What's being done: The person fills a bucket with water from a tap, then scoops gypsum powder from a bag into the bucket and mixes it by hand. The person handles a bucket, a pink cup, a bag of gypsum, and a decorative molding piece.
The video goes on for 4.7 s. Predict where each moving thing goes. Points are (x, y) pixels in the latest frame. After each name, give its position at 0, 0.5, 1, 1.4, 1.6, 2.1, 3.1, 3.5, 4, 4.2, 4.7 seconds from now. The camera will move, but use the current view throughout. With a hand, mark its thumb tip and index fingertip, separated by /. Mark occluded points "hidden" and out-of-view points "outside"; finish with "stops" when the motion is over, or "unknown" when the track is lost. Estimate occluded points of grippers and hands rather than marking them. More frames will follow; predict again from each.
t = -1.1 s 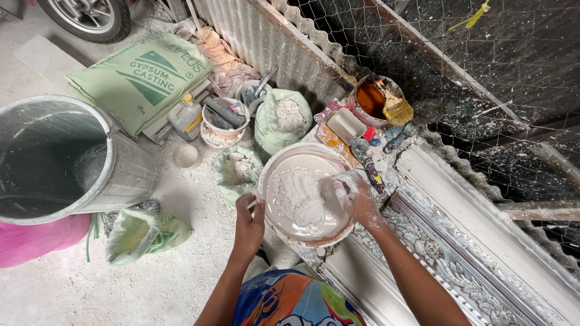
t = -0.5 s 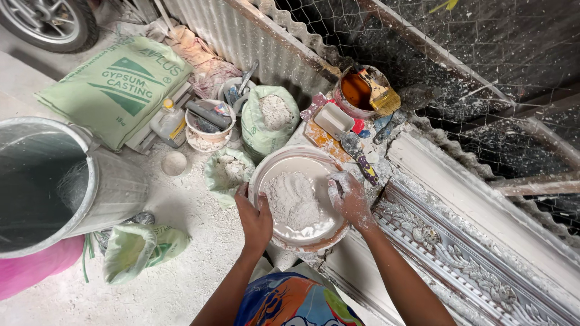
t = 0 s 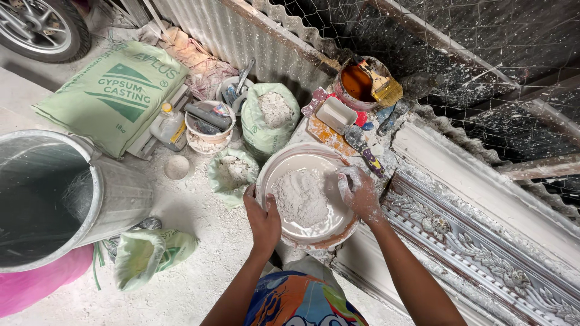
right hand: (340, 182)/(343, 167) (338, 181)/(343, 166) (338, 182)/(340, 167) (338, 183)/(339, 169) (334, 184)/(336, 172) (333, 182)/(337, 173) (333, 183)/(336, 176) (320, 179)/(317, 164) (289, 161)/(293, 161) (287, 167)/(293, 168) (301, 173)/(302, 170)

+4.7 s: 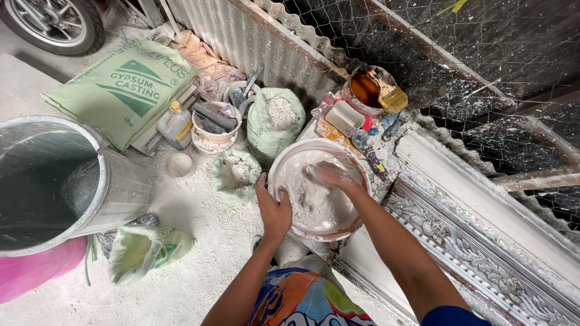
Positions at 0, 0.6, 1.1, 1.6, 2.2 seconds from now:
right hand: (307, 173)/(307, 171) (304, 213)/(304, 214) (297, 169)/(299, 174) (297, 174)/(301, 182) (279, 185)/(290, 184)

